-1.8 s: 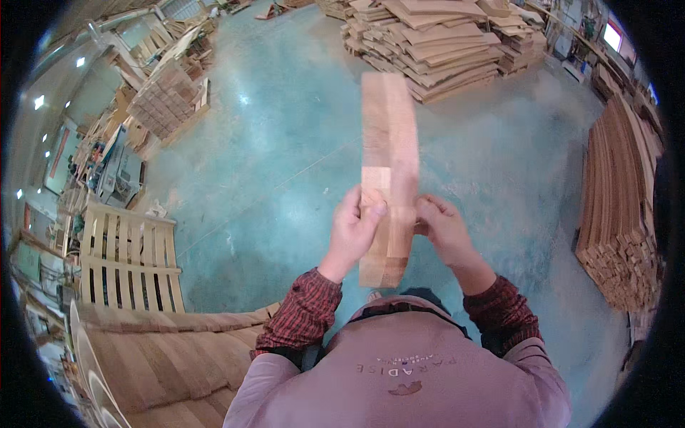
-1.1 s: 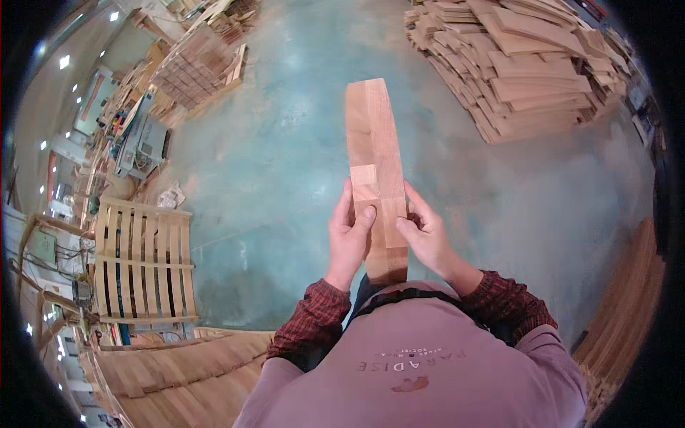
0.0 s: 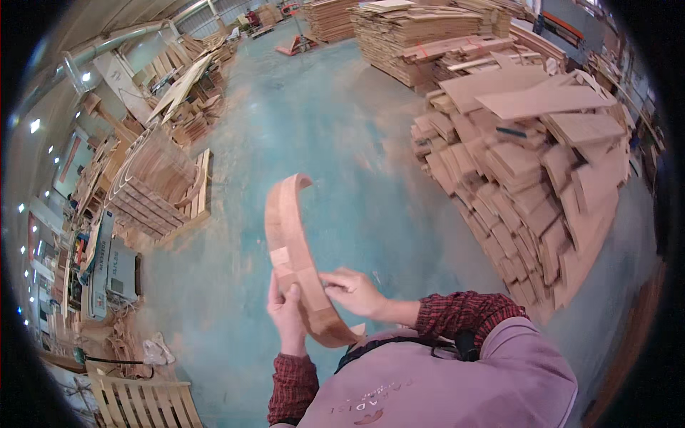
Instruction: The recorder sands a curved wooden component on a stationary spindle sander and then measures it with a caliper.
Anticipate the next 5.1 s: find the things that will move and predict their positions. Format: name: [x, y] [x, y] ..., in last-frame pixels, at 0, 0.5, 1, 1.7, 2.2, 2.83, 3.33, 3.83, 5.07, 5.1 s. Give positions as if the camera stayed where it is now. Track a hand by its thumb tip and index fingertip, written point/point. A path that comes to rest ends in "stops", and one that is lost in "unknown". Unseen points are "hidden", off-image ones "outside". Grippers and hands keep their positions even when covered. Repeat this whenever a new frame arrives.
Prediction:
curved wooden piece: [292, 260] [251, 211] [251, 188] [236, 143] [232, 108] [229, 97] [233, 85] [230, 75] [222, 58] [222, 58]
left hand: [297, 288]/[277, 271] [250, 209]/[242, 207] [248, 190]/[246, 194] [235, 142]/[234, 146] [229, 106]/[230, 114] [228, 95]/[227, 101] [230, 84]/[231, 88] [230, 74]/[229, 78] [221, 58]/[221, 60] [220, 58]/[221, 60]
right hand: [329, 289]/[320, 274] [373, 216]/[376, 219] [338, 182]/[343, 185] [296, 122]/[300, 124] [289, 94]/[290, 94] [275, 84]/[276, 84] [270, 70]/[271, 70] [260, 66]/[262, 66] [226, 51]/[226, 52] [224, 52]/[225, 53]

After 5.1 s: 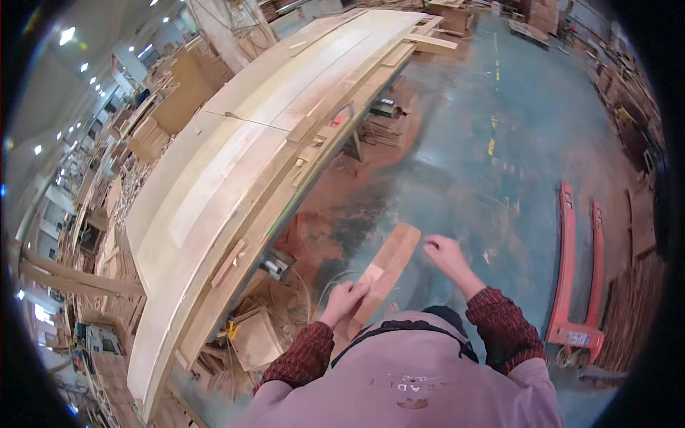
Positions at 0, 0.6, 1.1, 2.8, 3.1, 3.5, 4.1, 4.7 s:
curved wooden piece: [378, 279] [374, 208] [376, 195] [376, 106] [369, 107] [362, 107] [356, 120] [356, 120]
red tape measure: [340, 118] [340, 118] [336, 122] [393, 95] [382, 105] [369, 107] [383, 107] [384, 108]
left hand: [366, 287]/[359, 296] [369, 220]/[362, 234] [373, 203]/[369, 219] [379, 131]/[377, 130] [378, 125]/[374, 121] [374, 128]/[369, 124] [348, 131]/[357, 131] [347, 131]/[355, 131]
right hand: [429, 247]/[427, 241] [338, 120]/[339, 116] [336, 122]/[339, 118] [391, 100]/[385, 96] [383, 109]/[377, 101] [370, 111]/[369, 104] [385, 110]/[382, 104] [386, 109]/[383, 104]

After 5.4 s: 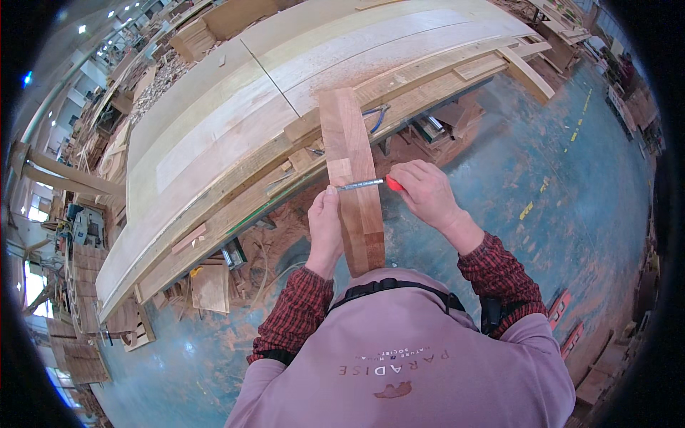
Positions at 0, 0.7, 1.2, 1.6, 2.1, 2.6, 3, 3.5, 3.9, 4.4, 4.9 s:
right hand: [399, 186]/[396, 177] [404, 187]/[398, 178] [396, 187]/[395, 178] [388, 185]/[386, 176] [388, 180]/[387, 175] stops

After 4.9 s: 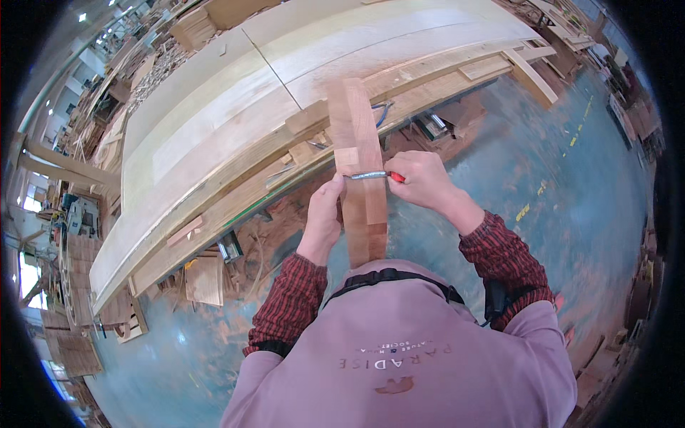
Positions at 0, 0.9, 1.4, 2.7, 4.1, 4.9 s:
curved wooden piece: [359, 165] [353, 166] [353, 166] [354, 167] [352, 167] [273, 194]
red tape measure: [397, 177] [396, 180] [398, 183] [399, 186] [396, 183] [375, 217]
left hand: [339, 176]/[352, 178] [331, 177]/[349, 178] [331, 176]/[349, 176] [335, 181]/[348, 177] [333, 182]/[346, 178] [251, 183]/[261, 173]
right hand: [394, 176]/[392, 173] [391, 178]/[395, 176] [393, 178]/[395, 176] [396, 180]/[398, 177] [393, 178]/[391, 173] [367, 233]/[360, 227]

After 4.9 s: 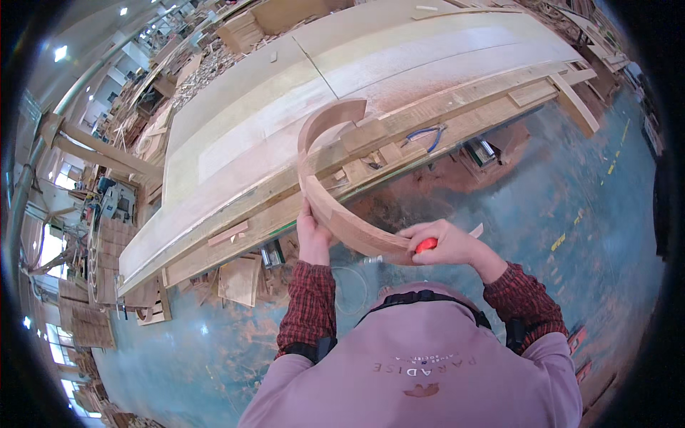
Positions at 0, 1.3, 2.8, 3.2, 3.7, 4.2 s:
curved wooden piece: [326, 212] [297, 200] [274, 126] [249, 151] [241, 158] [246, 158]
red tape measure: [426, 245] [302, 213] [348, 92] [280, 75] [256, 73] [246, 66]
left hand: [303, 196]/[313, 188] [350, 221]/[364, 213] [249, 106]/[233, 93] [214, 140]/[185, 128] [205, 155]/[171, 138] [214, 153]/[172, 146]
right hand: [417, 260]/[410, 254] [300, 213]/[300, 208] [332, 93]/[333, 87] [273, 74]/[268, 71] [256, 73]/[252, 73] [252, 76]/[246, 76]

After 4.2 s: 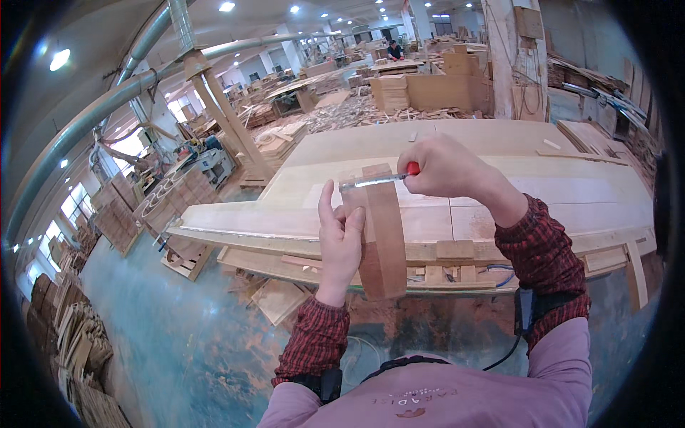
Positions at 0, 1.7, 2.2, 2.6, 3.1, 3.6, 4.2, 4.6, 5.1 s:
curved wooden piece: [378, 229] [367, 230] [369, 229] [370, 227] [371, 227] [370, 228] [371, 231] [367, 237] [369, 314]
red tape measure: [413, 168] [399, 184] [399, 182] [401, 180] [400, 178] [400, 180] [400, 183] [399, 194] [426, 222]
left hand: [359, 212]/[329, 184] [342, 213]/[323, 188] [344, 210]/[325, 187] [345, 208]/[326, 184] [345, 206]/[326, 184] [344, 207]/[324, 185] [345, 210]/[326, 187] [341, 223]/[313, 201] [326, 329]/[318, 304]
right hand: [414, 178]/[409, 175] [396, 179]/[401, 178] [398, 174]/[401, 176] [401, 176]/[405, 176] [401, 174]/[404, 175] [400, 175]/[403, 175] [399, 179]/[403, 178] [396, 187]/[398, 185] [412, 225]/[410, 217]

